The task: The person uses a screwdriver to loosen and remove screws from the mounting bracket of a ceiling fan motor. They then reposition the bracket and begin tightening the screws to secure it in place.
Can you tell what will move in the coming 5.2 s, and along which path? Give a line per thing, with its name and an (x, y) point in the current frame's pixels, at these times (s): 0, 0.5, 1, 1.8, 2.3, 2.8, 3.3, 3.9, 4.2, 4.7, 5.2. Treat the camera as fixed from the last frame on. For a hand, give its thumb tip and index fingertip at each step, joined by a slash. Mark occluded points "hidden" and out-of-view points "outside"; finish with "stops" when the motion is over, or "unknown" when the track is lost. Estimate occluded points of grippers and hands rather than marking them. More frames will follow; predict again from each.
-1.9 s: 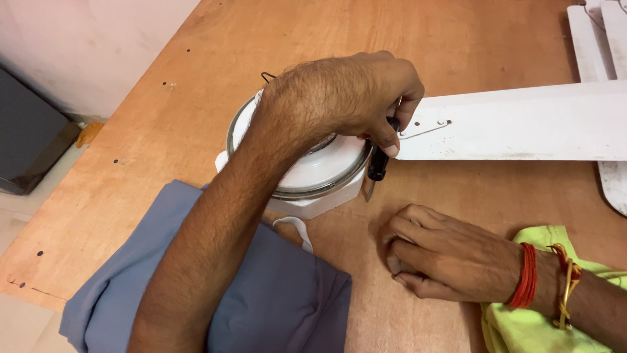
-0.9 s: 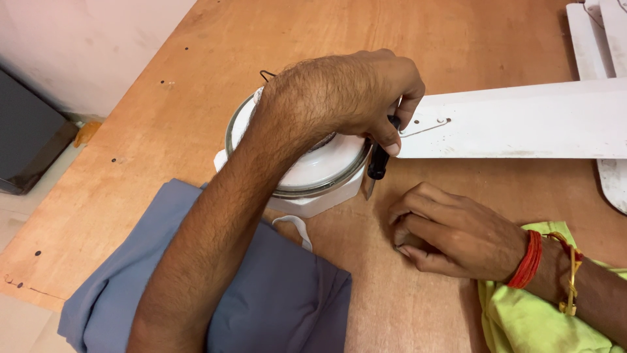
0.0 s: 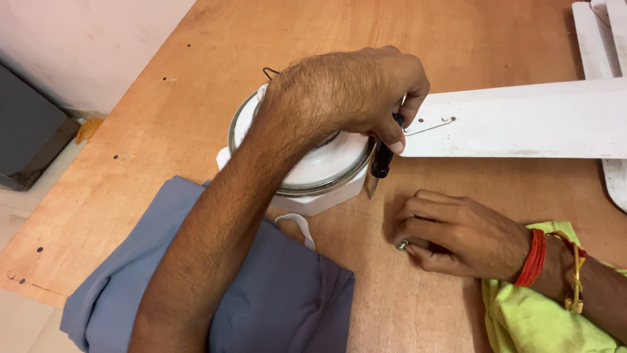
black-handled screwdriver: (383, 156) (382, 156) (384, 156) (392, 143) (403, 42) (376, 62) (382, 64) (377, 75) (374, 101) (371, 104) (380, 67)
white fan blade with bracket: (511, 123) (509, 122) (509, 123) (528, 106) stops
left hand: (396, 148)/(389, 120) (400, 148)/(391, 121) (402, 145)/(391, 122) (404, 131)/(406, 103) (424, 21)/outside (402, 40)/(393, 6) (423, 48)/(381, 10) outside/(392, 14) (433, 0)/(394, 18) (441, 15)/(402, 13) (406, 8)/(379, 7)
right hand: (413, 254)/(400, 238) (413, 255)/(399, 239) (412, 256)/(397, 242) (426, 223)/(414, 206) (375, 71)/(383, 58) (354, 85)/(360, 82) (361, 88)/(341, 66) (356, 77)/(362, 95) (354, 74)/(364, 91) (355, 73)/(361, 81) (345, 67)/(374, 59)

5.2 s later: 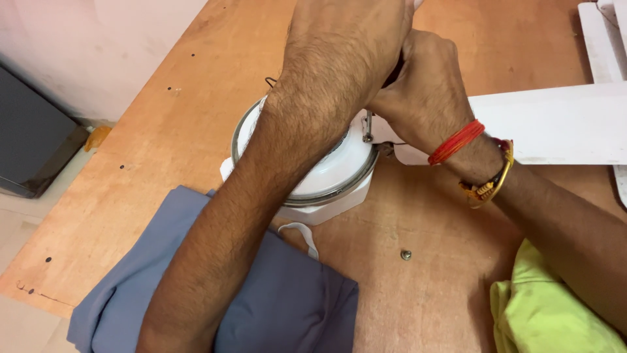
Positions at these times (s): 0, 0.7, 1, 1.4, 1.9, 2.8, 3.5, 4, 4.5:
black-handled screwdriver: (382, 83) (375, 116) (367, 112) (368, 104) (369, 110) stops
left hand: (408, 26)/(381, 26) (435, 31)/(389, 43) (400, 20)/(367, 27) (412, 21)/(372, 32) (388, 50)/(376, 46) (418, 20)/(387, 40) (415, 15)/(377, 29) (442, 20)/(388, 42) (429, 17)/(379, 43)
right hand: (347, 84)/(376, 76) (365, 100)/(374, 87) (353, 103)/(367, 76) (375, 100)/(371, 78) (380, 106)/(370, 88) (382, 102)/(378, 85) (374, 104)/(374, 81) (385, 102)/(380, 87) (370, 107)/(375, 86)

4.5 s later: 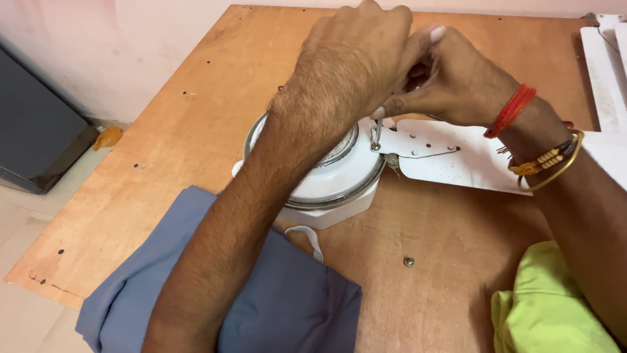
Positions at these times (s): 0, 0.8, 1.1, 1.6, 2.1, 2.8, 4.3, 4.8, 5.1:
black-handled screwdriver: (380, 118) (385, 108) (392, 90) (396, 95) (397, 87) (394, 91) (420, 67) (424, 82) (418, 76)
left hand: (439, 32)/(390, 54) (409, 62)/(391, 40) (419, 70)/(393, 48) (438, 58)/(391, 61) (416, 60)/(423, 44) (445, 63)/(421, 32) (449, 50)/(429, 33) (428, 93)/(418, 60) (436, 85)/(417, 46)
right hand: (379, 114)/(384, 95) (390, 114)/(384, 100) (387, 116)/(379, 102) (383, 122)/(390, 102) (386, 115)/(372, 47) (393, 115)/(386, 66) (413, 93)/(404, 94) (407, 111)/(407, 86) (409, 109)/(407, 93)

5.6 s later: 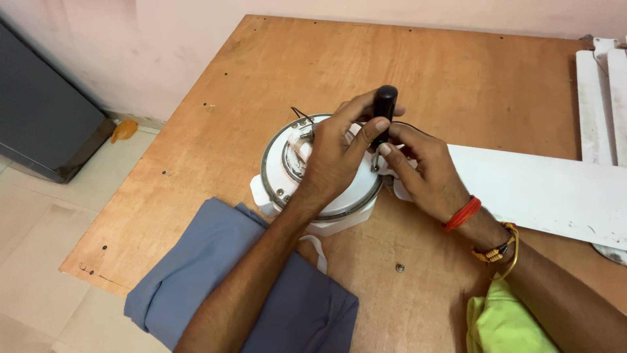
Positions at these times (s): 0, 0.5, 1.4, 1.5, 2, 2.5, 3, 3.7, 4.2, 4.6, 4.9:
black-handled screwdriver: (381, 126) (379, 123) (389, 126) (383, 127) (383, 128) (383, 133) (389, 130) (386, 129) (389, 133) (393, 130) (388, 127)
left hand: (388, 121)/(389, 93) (387, 116)/(394, 85) (392, 133)/(391, 102) (394, 136)/(379, 104) (381, 121)/(399, 102) (403, 136)/(403, 99) (403, 138)/(391, 111) (403, 136)/(382, 117) (404, 146)/(382, 123) (401, 141)/(391, 115) (393, 135)/(384, 107)
right hand: (384, 147)/(377, 130) (381, 151)/(374, 133) (382, 147)/(374, 139) (379, 154)/(371, 134) (380, 150)/(374, 145) (382, 147)/(380, 144) (380, 155)/(378, 143) (381, 156)/(374, 146) (380, 155)/(377, 140) (381, 156)/(376, 146) (379, 155)/(376, 147)

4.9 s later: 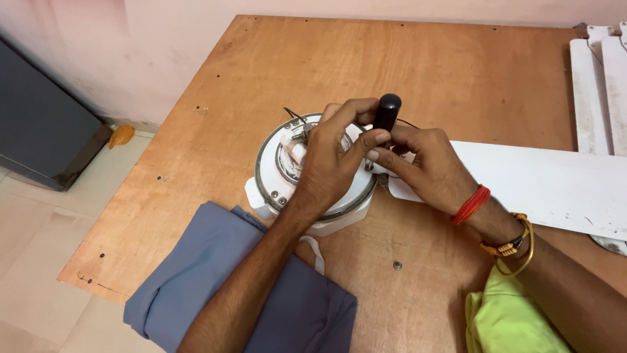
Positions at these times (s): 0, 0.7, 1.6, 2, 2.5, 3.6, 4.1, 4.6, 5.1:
black-handled screwdriver: (382, 126) (397, 138) (388, 137) (393, 141) (390, 139) (389, 142) (385, 145) (389, 134) (390, 134)
left hand: (387, 134)/(377, 106) (398, 152)/(399, 123) (391, 156)/(393, 127) (396, 159)/(392, 143) (393, 158)/(391, 137) (396, 161)/(390, 137) (392, 162)/(388, 134) (394, 155)/(389, 121) (393, 153)/(390, 120)
right hand: (374, 156)/(371, 147) (402, 126)/(403, 109) (397, 130)/(411, 104) (390, 135)/(408, 108) (393, 134)/(400, 107) (398, 143)/(396, 115) (392, 153)/(393, 127) (404, 132)/(401, 103) (402, 129)/(400, 99)

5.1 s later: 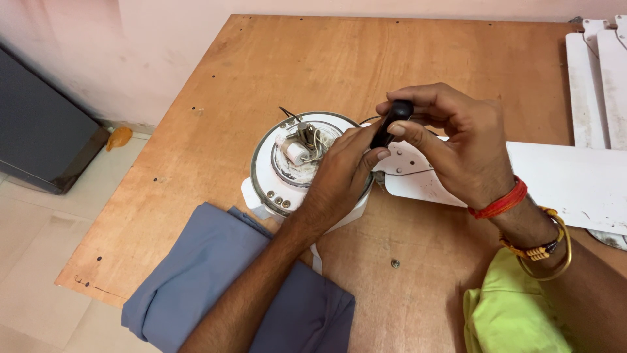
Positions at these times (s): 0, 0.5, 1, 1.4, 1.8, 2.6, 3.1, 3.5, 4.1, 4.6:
left hand: (389, 151)/(386, 117) (385, 152)/(384, 122) (386, 154)/(383, 122) (385, 155)/(381, 122) (380, 149)/(374, 119) (379, 156)/(376, 131) (381, 153)/(380, 124) (383, 157)/(378, 129) (384, 154)/(381, 122) (383, 156)/(379, 128)
right hand: (397, 126)/(394, 96) (399, 126)/(392, 94) (395, 135)/(392, 104) (396, 130)/(393, 101) (383, 119)/(381, 99) (384, 130)/(385, 112) (387, 130)/(390, 111) (390, 131)/(389, 112) (387, 130)/(396, 110) (386, 134)/(397, 110)

